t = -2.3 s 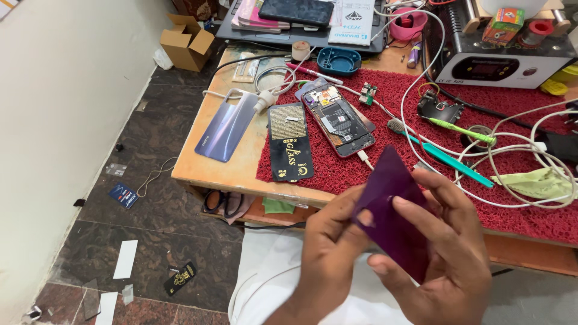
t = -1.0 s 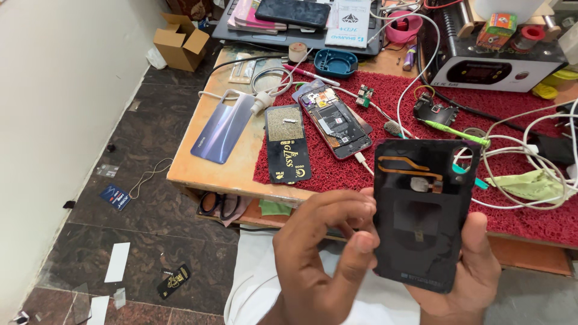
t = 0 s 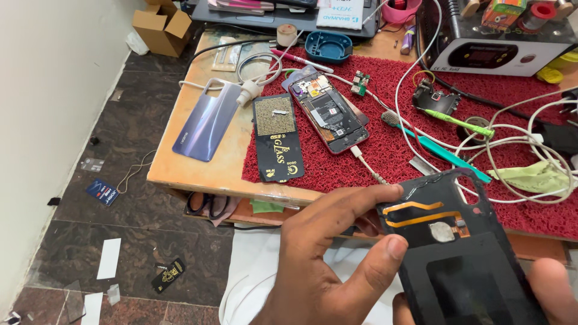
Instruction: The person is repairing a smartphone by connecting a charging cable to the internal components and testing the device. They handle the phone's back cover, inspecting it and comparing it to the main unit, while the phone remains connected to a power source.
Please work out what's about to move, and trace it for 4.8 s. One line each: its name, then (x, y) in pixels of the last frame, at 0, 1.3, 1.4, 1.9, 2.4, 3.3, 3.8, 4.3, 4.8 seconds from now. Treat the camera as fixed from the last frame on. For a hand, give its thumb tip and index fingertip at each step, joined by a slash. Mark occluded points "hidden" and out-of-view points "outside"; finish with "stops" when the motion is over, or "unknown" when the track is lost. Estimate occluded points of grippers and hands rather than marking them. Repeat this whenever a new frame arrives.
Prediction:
purple phone back cover with black inner side: (456, 262) (405, 265) (398, 265) (359, 237) (346, 238) (394, 250) (398, 245) stops
left hand: (400, 244)/(396, 193) (353, 230)/(345, 185) (349, 226)/(339, 184) (342, 197)/(327, 173) (330, 193)/(315, 175) (339, 219)/(324, 199) (329, 224)/(310, 206) (319, 226)/(293, 209) (327, 249)/(310, 244)
right hand: (526, 232)/(429, 208) (431, 228)/(371, 238) (423, 244)/(373, 239) (354, 295)/(363, 212) (344, 288)/(351, 212) (451, 242)/(365, 207) (453, 234)/(361, 208) (454, 222)/(355, 202) (450, 221)/(357, 206)

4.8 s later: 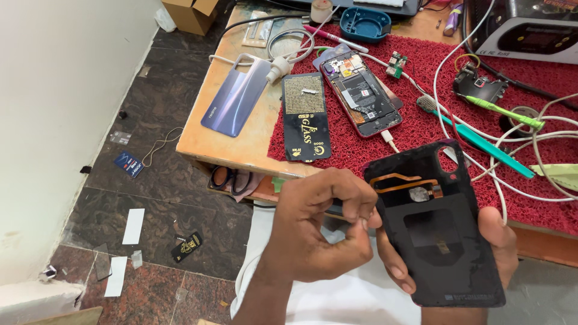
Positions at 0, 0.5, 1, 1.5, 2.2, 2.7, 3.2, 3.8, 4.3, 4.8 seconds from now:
purple phone back cover with black inner side: (433, 224) (431, 225) (455, 198) (418, 213) (386, 231) (390, 235) (417, 214) (349, 208) (283, 122) (308, 97)
white charging cable: (390, 141) (390, 141) (390, 141) (390, 141) (390, 141) (390, 141) (390, 141) (390, 141) (390, 141) (388, 121)
left hand: (362, 226)/(345, 219) (360, 239)/(333, 232) (386, 188)/(387, 171) (365, 178)/(368, 158) (334, 198)/(329, 188) (335, 221)/(328, 213) (338, 219)/(324, 221) (313, 203)/(334, 189) (258, 111)/(277, 95) (298, 90)/(257, 60)
right hand: (498, 206)/(392, 187) (496, 205)/(392, 182) (523, 189)/(433, 152) (472, 203)/(391, 169) (412, 210)/(360, 200) (423, 211)/(364, 195) (460, 192)/(388, 176) (364, 197)/(356, 188) (386, 122)/(403, 99) (389, 128)/(402, 108)

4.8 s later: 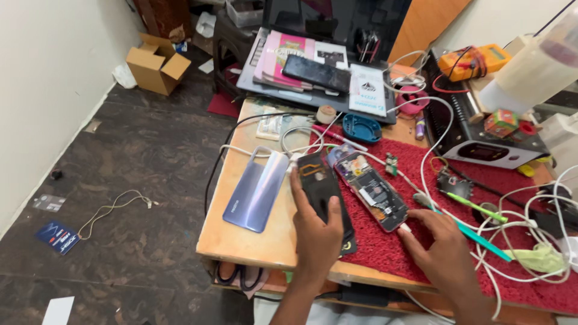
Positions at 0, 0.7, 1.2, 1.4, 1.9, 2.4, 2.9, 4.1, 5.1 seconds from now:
purple phone back cover with black inner side: (323, 194) (328, 196) (328, 206) (322, 203) (351, 192) (343, 199) stops
opened smartphone with exposed battery: (372, 191) (385, 195) (425, 236) (443, 253) (453, 246) (437, 245) (421, 240) (420, 237) (423, 234)
white charging cable: (405, 227) (422, 233) (456, 282) (465, 302) (470, 311) (438, 319) stops
left hand: (333, 199)/(291, 166) (338, 200)/(302, 170) (348, 206)/(316, 177) (350, 196)/(318, 168) (408, 226)/(397, 200) (444, 299)/(409, 229) (438, 295)/(401, 236) (435, 292)/(399, 234) (449, 293)/(401, 221)
right hand: (403, 232)/(411, 215) (420, 240)/(425, 228) (455, 279)/(460, 273) (469, 299)/(475, 291) (469, 306)/(485, 285) (456, 228)/(455, 216) (409, 221)/(403, 222) (407, 214)/(401, 219) (427, 249)/(415, 245)

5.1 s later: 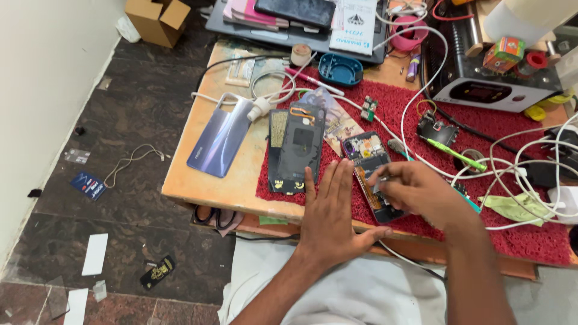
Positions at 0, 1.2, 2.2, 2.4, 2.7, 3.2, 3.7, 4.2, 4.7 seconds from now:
left hand: (390, 232)/(345, 162) (386, 229)/(381, 212) (371, 227)/(369, 180) (375, 226)/(377, 191) (379, 228)/(381, 198) (380, 229)/(379, 195) (380, 229)/(381, 200) (379, 227)/(380, 198) (380, 227)/(376, 188)
right hand: (381, 192)/(371, 189) (380, 149)/(377, 156) (390, 181)/(387, 156) (389, 190)/(383, 156) (389, 196)/(386, 157) (384, 199)/(390, 179) (386, 188)/(394, 164) (383, 176)/(383, 152) (385, 175)/(391, 149)

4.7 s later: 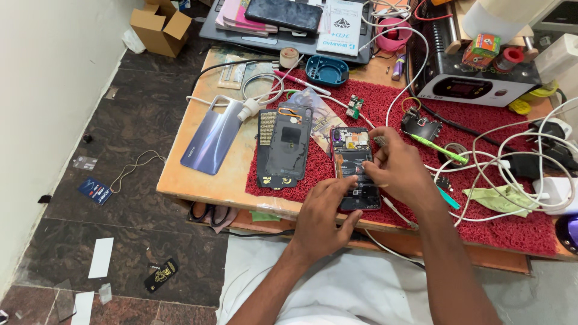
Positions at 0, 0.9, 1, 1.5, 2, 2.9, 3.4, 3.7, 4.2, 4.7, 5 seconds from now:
left hand: (359, 214)/(353, 177) (364, 233)/(370, 222) (364, 234)/(370, 225) (361, 239)/(370, 232) (362, 241)/(370, 233) (374, 246)/(384, 225) (372, 249)/(390, 227) (375, 248)/(393, 219) (356, 237)/(365, 225) (331, 161)/(336, 162) (332, 165)/(334, 163)
right hand: (366, 167)/(372, 142) (362, 181)/(353, 165) (362, 177)/(354, 164) (350, 187)/(344, 163) (347, 192)/(335, 164) (332, 178)/(345, 158) (333, 169)/(343, 163) (332, 166)/(343, 163) (361, 187)/(376, 171) (355, 208)/(375, 178) (357, 209)/(374, 179)

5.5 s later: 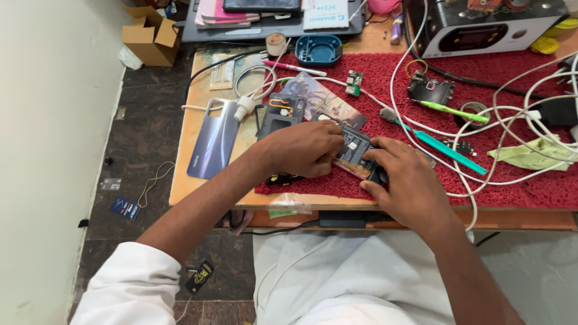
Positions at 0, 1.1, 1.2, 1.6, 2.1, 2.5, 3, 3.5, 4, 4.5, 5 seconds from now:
opened smartphone with exposed battery: (352, 149) (338, 153) (338, 153) (338, 151) (335, 149) (334, 146) (333, 144) (331, 150) (325, 154) stops
left hand: (327, 166)/(324, 158) (318, 171)/(325, 165) (317, 171)/(322, 164) (317, 169)/(324, 162) (316, 172)/(322, 164) (317, 169)/(320, 162) (315, 167)/(318, 160) (317, 175)/(319, 114) (321, 178)/(328, 113) stops
right hand: (363, 187)/(368, 157) (359, 186)/(359, 158) (360, 185)/(358, 159) (350, 180)/(347, 164) (356, 179)/(355, 170) (351, 176)/(351, 168) (343, 172)/(347, 170) (332, 179)/(348, 171) (328, 180)/(339, 174) (328, 179)/(340, 173) (329, 177)/(344, 169)

